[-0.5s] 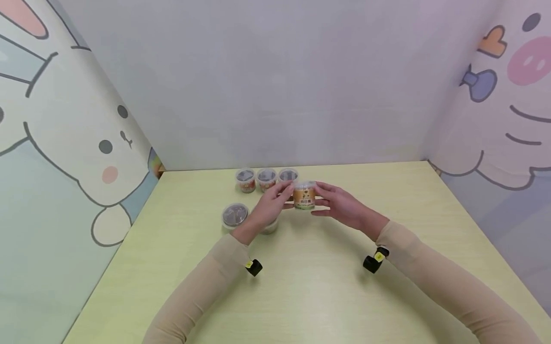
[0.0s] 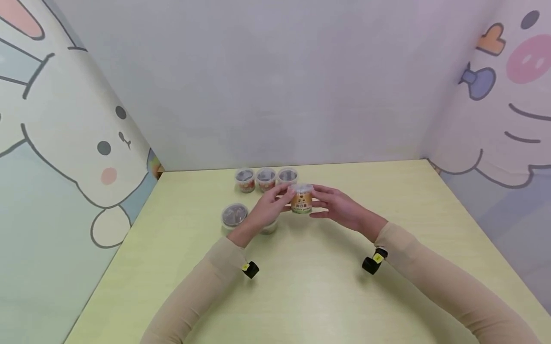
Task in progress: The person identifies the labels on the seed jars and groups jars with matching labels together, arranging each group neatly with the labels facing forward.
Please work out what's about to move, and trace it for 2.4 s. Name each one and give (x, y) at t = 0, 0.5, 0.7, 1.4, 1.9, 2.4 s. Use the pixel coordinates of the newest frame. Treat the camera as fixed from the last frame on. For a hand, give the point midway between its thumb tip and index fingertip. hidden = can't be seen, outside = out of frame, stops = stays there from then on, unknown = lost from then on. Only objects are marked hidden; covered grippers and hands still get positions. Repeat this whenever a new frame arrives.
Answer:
seed jar with orange label: (301, 199) (298, 199) (298, 200) (298, 206) (295, 216) (292, 217)
left hand: (294, 187) (290, 188) (291, 189) (294, 206) (288, 215) (285, 216)
right hand: (310, 190) (306, 192) (305, 192) (303, 201) (298, 212) (296, 213)

